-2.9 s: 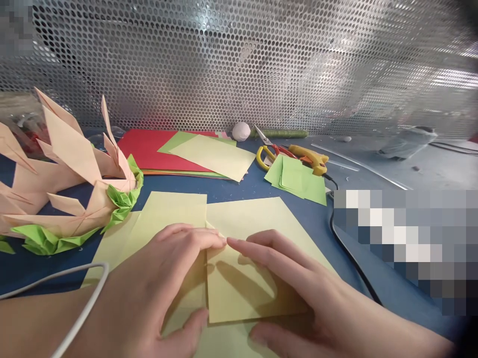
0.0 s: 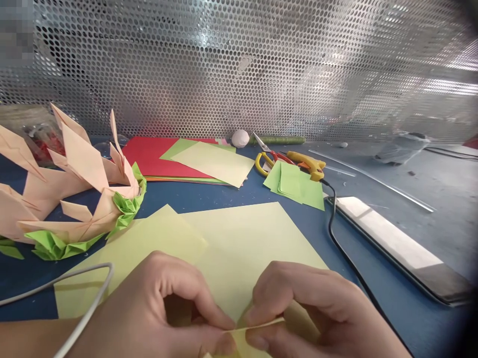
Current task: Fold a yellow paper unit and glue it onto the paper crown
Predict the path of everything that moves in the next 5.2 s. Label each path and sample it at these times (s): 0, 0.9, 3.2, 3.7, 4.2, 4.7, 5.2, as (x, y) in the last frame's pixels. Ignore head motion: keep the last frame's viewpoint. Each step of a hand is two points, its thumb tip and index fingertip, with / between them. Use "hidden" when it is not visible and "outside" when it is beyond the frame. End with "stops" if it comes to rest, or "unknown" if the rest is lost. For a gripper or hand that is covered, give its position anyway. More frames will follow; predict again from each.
yellow origami paper: (238, 340) (232, 339) (218, 306) (221, 305) stops
left hand: (228, 336)/(230, 348) (227, 357)/(204, 355) unknown
right hand: (238, 325)/(247, 341) (240, 328)/(245, 343) (260, 274)/(243, 268) (262, 282)/(244, 286) (260, 283)/(242, 296) (265, 286)/(243, 297) (267, 286)/(246, 297)

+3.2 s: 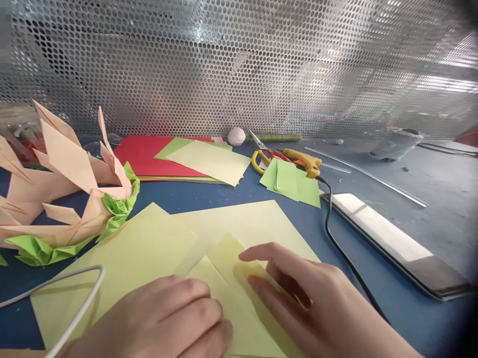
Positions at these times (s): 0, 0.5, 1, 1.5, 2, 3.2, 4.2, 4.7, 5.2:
yellow origami paper: (213, 308) (215, 308) (215, 309) (215, 309) (217, 309) (217, 317) (219, 317) (213, 295) (233, 299)
small yellow paper strip: (246, 283) (249, 282) (253, 288) (253, 288) (255, 288) (251, 277) (288, 183) stops
right hand: (255, 275)/(238, 268) (258, 283)/(239, 287) (256, 283)/(237, 298) (260, 287)/(238, 298) (262, 286)/(242, 298) (262, 285)/(240, 291) (283, 202)/(283, 184) (240, 338)/(221, 335) (276, 275)/(254, 297)

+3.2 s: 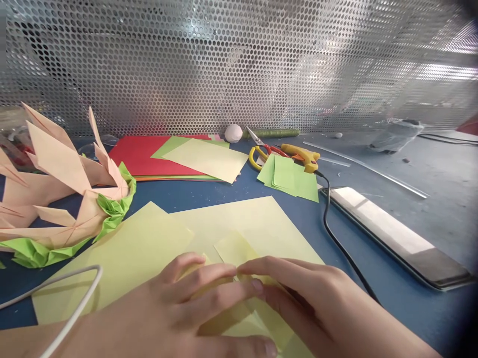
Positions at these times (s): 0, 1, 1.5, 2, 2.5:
yellow origami paper: (215, 313) (214, 314) (207, 292) (227, 296) (234, 288)
small yellow paper strip: (245, 273) (284, 178) (279, 176) stops
left hand: outside/(272, 348) (185, 303)/(220, 248) unknown
right hand: (258, 281)/(236, 287) (279, 197)/(280, 179) (233, 333)/(215, 331) (270, 270)/(249, 292) (283, 264)/(265, 292)

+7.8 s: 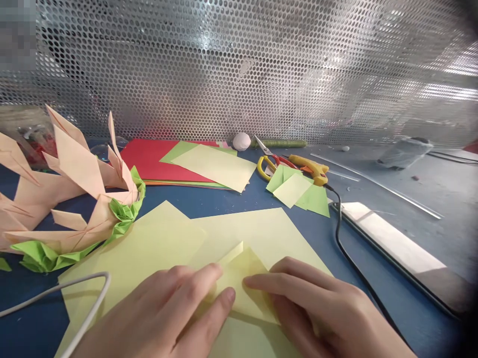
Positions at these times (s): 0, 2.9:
right hand: (282, 293)/(240, 293) (272, 281)/(241, 264)

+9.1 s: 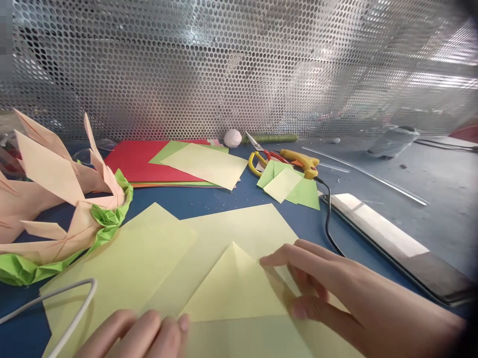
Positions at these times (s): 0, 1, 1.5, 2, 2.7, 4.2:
yellow origami paper: (235, 291) (220, 305) (223, 281) (225, 297) (226, 304) (223, 337)
right hand: (294, 289)/(261, 273) (264, 300)/(235, 320) (269, 336)/(246, 257) (247, 303)/(246, 291) (244, 291)/(228, 295) (236, 320)/(223, 334)

